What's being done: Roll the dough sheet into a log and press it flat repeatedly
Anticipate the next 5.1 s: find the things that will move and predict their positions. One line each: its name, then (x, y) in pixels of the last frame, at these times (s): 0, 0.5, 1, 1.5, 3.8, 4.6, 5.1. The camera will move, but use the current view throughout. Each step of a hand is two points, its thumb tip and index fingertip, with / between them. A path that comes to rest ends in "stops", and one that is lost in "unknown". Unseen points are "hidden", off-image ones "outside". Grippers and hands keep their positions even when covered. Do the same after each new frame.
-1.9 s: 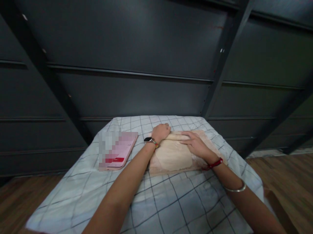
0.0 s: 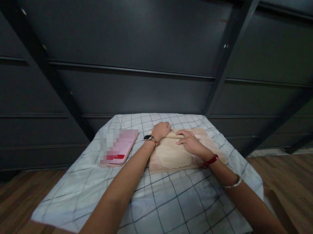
wooden rolling pin: (174, 135) (176, 136) (175, 135) (176, 135) (178, 138) (178, 139) (176, 142)
left hand: (169, 126)/(169, 129) (169, 126)/(169, 129) (169, 126)/(169, 128) (170, 128)/(170, 130) (173, 131)/(171, 124) unknown

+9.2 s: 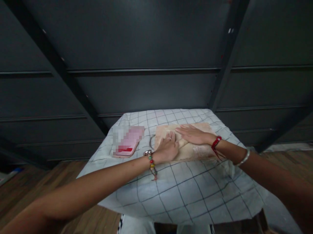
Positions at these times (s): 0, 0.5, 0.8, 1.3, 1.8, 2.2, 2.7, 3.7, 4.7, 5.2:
wooden rolling pin: (182, 142) (175, 138) (180, 142) (183, 143) (194, 146) (197, 145) (202, 149) (179, 139) (181, 146) (183, 135)
left hand: (175, 138)/(172, 131) (169, 136)/(166, 130) (181, 141)/(177, 133) (177, 141)/(170, 135) (192, 146)/(189, 138) (197, 149)/(191, 138) (206, 155)/(198, 140) unknown
right hand: (177, 134)/(171, 128) (176, 133)/(170, 125) (178, 137)/(171, 128) (180, 136)/(173, 128) (188, 138)/(179, 133) (192, 139)/(184, 133) (200, 143)/(193, 136) (182, 131)/(181, 126) (184, 145)/(182, 137) (185, 124)/(186, 123)

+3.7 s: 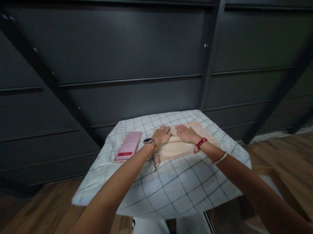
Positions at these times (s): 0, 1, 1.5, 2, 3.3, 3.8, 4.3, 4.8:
wooden rolling pin: (175, 139) (177, 145) (178, 135) (176, 139) (181, 133) (181, 135) (176, 141) (182, 136)
right hand: (177, 131)/(175, 127) (179, 143)/(177, 136) (179, 125)/(180, 124) (177, 133)/(175, 132) (184, 136)/(181, 133) (183, 140)/(180, 135) (181, 152)/(178, 142) (187, 143)/(186, 137)

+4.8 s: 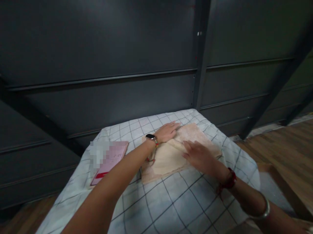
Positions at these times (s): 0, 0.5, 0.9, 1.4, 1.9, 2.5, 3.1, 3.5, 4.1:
wooden rolling pin: (178, 144) (180, 144) (168, 151) (164, 147) (159, 156) (163, 154) (166, 143) (166, 151) (166, 141)
left hand: (175, 132)/(181, 125) (175, 131)/(178, 125) (162, 142)/(164, 137) (162, 139)/(165, 133) (154, 146)/(159, 140) unknown
right hand: (184, 154)/(182, 145) (186, 151)/(184, 147) (179, 159)/(172, 153) (169, 148)/(168, 144) (164, 168)/(164, 155) (170, 155)/(168, 153) (172, 139)/(172, 140) (170, 156)/(169, 147) (169, 132)/(169, 128)

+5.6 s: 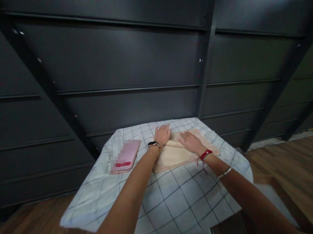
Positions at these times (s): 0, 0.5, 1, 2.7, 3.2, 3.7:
wooden rolling pin: (175, 144) (174, 142) (165, 152) (165, 145) (176, 142) (171, 145)
left hand: (170, 129)/(169, 125) (172, 133)/(173, 129) (162, 145)/(163, 140) (161, 139)/(164, 137) (173, 130)/(175, 130) unknown
right hand: (178, 140)/(179, 137) (180, 142)/(179, 142) (173, 164)/(171, 156) (172, 159)/(166, 151) (182, 142)/(182, 141) (174, 153)/(177, 144)

